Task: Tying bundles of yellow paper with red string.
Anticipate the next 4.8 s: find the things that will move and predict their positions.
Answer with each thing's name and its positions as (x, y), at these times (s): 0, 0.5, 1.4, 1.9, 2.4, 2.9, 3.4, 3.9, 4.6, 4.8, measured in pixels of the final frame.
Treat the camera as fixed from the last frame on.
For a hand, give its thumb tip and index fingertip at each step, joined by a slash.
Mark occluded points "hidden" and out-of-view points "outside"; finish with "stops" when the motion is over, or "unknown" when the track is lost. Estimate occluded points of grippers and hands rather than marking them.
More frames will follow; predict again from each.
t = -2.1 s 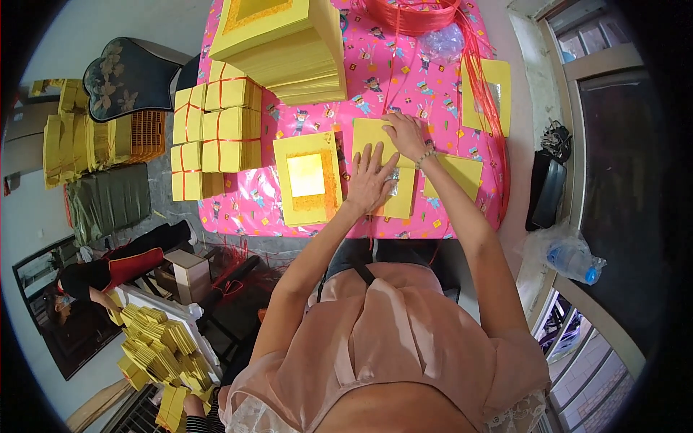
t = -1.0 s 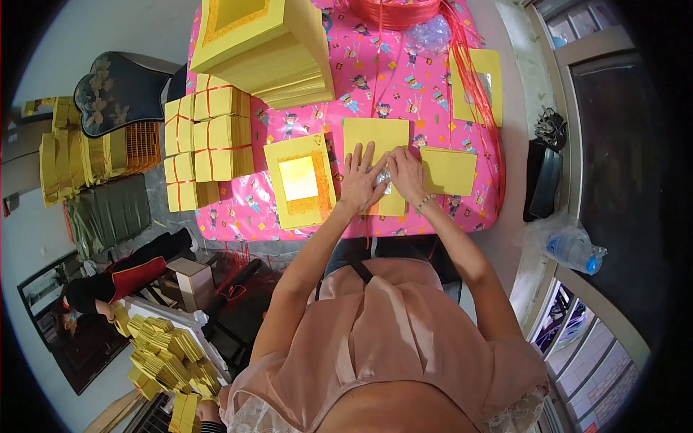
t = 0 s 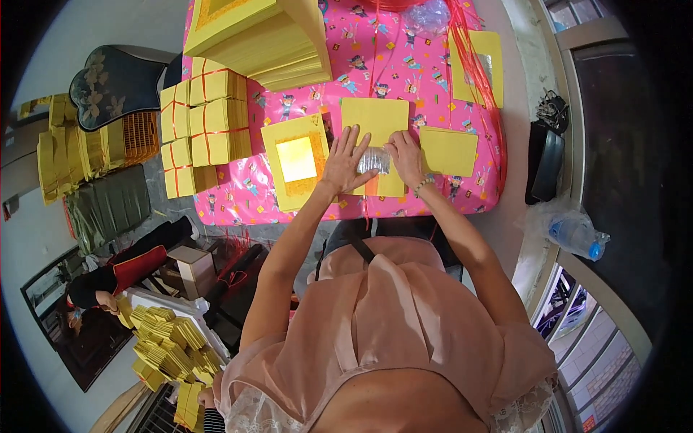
yellow paper sheet with silver foil: (375, 121) (377, 118) (446, 149) stops
yellow paper sheet with silver foil: (374, 168) (374, 168) (374, 168) (374, 168) (374, 168) (375, 157) (375, 157) (375, 159) (374, 154) (374, 148)
left hand: (376, 171)/(369, 134) (361, 138)/(346, 117) (426, 163)/(416, 144) (427, 173)/(423, 144) (371, 196)/(373, 175) (363, 194)/(367, 176) (363, 191)/(365, 181) (364, 189)/(364, 182) (365, 184)/(363, 177) (366, 181)/(367, 168)
right hand: (387, 146)/(393, 141) (387, 144)/(388, 132) (462, 163)/(471, 155) (458, 164)/(470, 157) (426, 176)/(430, 163) (394, 194)/(395, 184) (394, 183)/(399, 182) (394, 183)/(400, 182) (391, 189)/(393, 178) (394, 178)/(396, 171)

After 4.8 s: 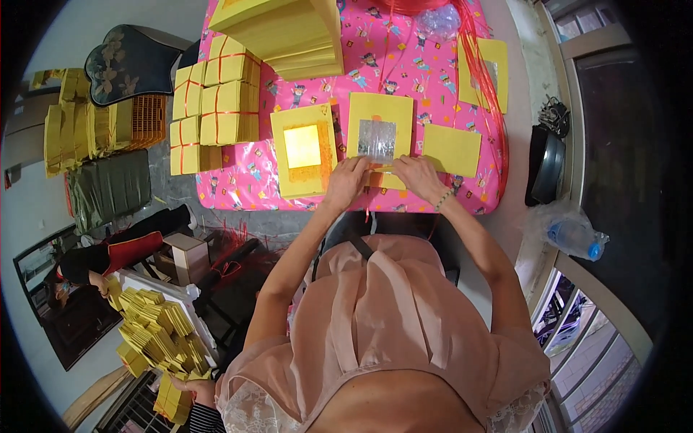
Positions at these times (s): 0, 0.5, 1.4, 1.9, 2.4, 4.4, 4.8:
yellow paper sheet with silver foil: (379, 132) (381, 117) (381, 117) (381, 117) (381, 117) (428, 134) (447, 150)
left hand: (369, 174)/(370, 161) (390, 163)/(392, 132) (392, 156)/(389, 124) (391, 159)/(389, 127) (388, 162)/(388, 128) (405, 143)/(401, 135) (429, 160)/(421, 145)
right hand: (395, 173)/(398, 167) (397, 114)/(399, 106) (380, 108)/(378, 94) (380, 109)/(379, 93) (392, 135)/(395, 132) (449, 146)/(462, 135) (467, 162)/(476, 156)

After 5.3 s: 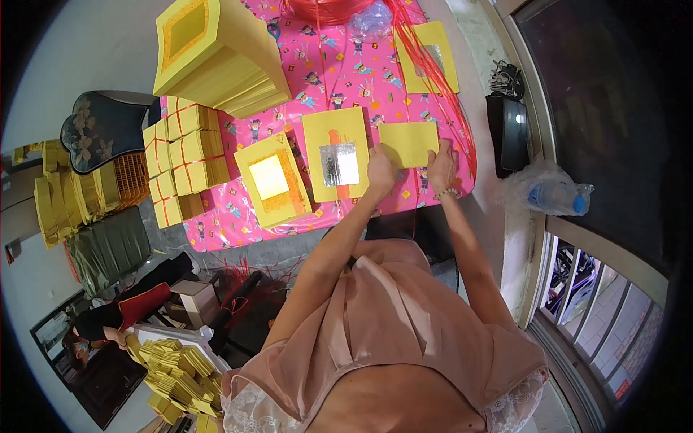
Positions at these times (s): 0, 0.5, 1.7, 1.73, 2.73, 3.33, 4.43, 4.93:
yellow paper sheet with silver foil: (337, 156) (337, 156) (341, 154) (341, 154) (340, 154) (336, 143) (336, 133) (334, 132)
left hand: (394, 163)/(380, 149) (369, 185)/(364, 159) (337, 199)/(338, 190) (337, 198)/(338, 190) (336, 193)/(334, 189) (328, 173)/(319, 154) unknown
right hand: (429, 152)/(440, 144) (435, 145)/(444, 134) (363, 187)/(368, 185) (364, 186)/(369, 186) (360, 183)/(367, 181) (353, 147)/(359, 145) (331, 119)/(329, 111) (334, 121)/(329, 108)

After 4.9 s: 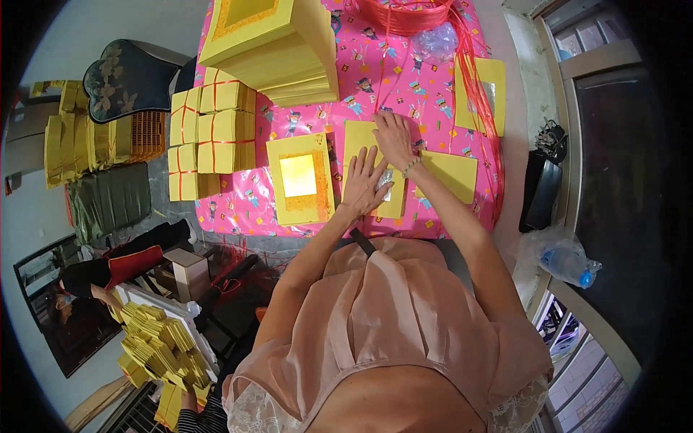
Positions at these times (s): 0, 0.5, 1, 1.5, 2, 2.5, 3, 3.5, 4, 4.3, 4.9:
yellow paper sheet with silver foil: (375, 144) (376, 145) (375, 145) (375, 145) (377, 143) (394, 138) (447, 174) stops
left hand: (390, 184)/(386, 157) (388, 189)/(387, 157) (380, 193)/(371, 156) (378, 190)/(370, 156) (351, 150)/(342, 137) (364, 146)/(357, 135) (425, 181)/(420, 174) (422, 182)/(418, 166) (373, 197)/(374, 186) (363, 215)/(365, 200) (363, 215)/(364, 197)
right hand: (377, 133)/(375, 119) (393, 186)/(392, 162) (383, 192)/(389, 163) (383, 189)/(385, 164) (390, 165)/(389, 153) (419, 156)/(429, 137) (464, 182)/(476, 169) (461, 182)/(475, 170) (440, 190)/(444, 178) (389, 217)/(386, 205) (390, 206)/(393, 206)

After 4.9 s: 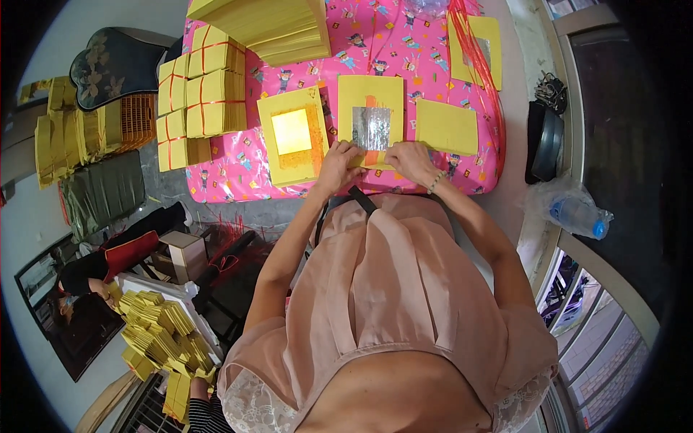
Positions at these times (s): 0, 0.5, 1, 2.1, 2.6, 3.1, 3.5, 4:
yellow paper sheet with silver foil: (370, 122) (369, 122) (369, 122) (367, 108) (365, 85) (366, 82) (366, 79) (373, 78)
left hand: (361, 171)/(361, 153) (360, 165)/(360, 158) (359, 164)/(360, 159) (363, 154)/(358, 146) (385, 141)/(382, 110) (387, 137)/(383, 107) (388, 138)/(383, 108) (388, 145)/(380, 117)
right hand: (389, 161)/(393, 162) (388, 156)/(392, 156) (387, 156)/(393, 158) (389, 150)/(392, 146) (387, 88)/(391, 84) (373, 88)/(370, 79) stops

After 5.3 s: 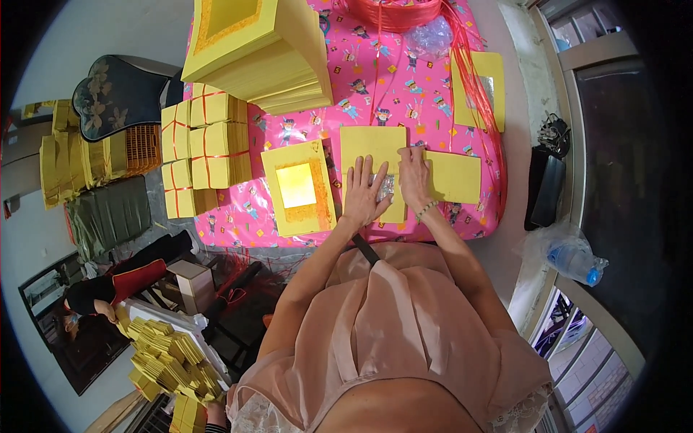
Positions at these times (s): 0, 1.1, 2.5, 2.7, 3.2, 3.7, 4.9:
yellow paper sheet with silver foil: (374, 149) (373, 150) (418, 145) (442, 164) (447, 173) stops
yellow paper sheet with silver foil: hidden hidden (388, 202) (388, 202) (388, 202) (388, 202) (373, 189)
right hand: (404, 163)/(402, 153) (381, 172)/(390, 166) (445, 167)/(456, 153) (463, 181)/(471, 172) (466, 189)/(476, 183) (471, 188)/(485, 180) (393, 210)/(399, 209)

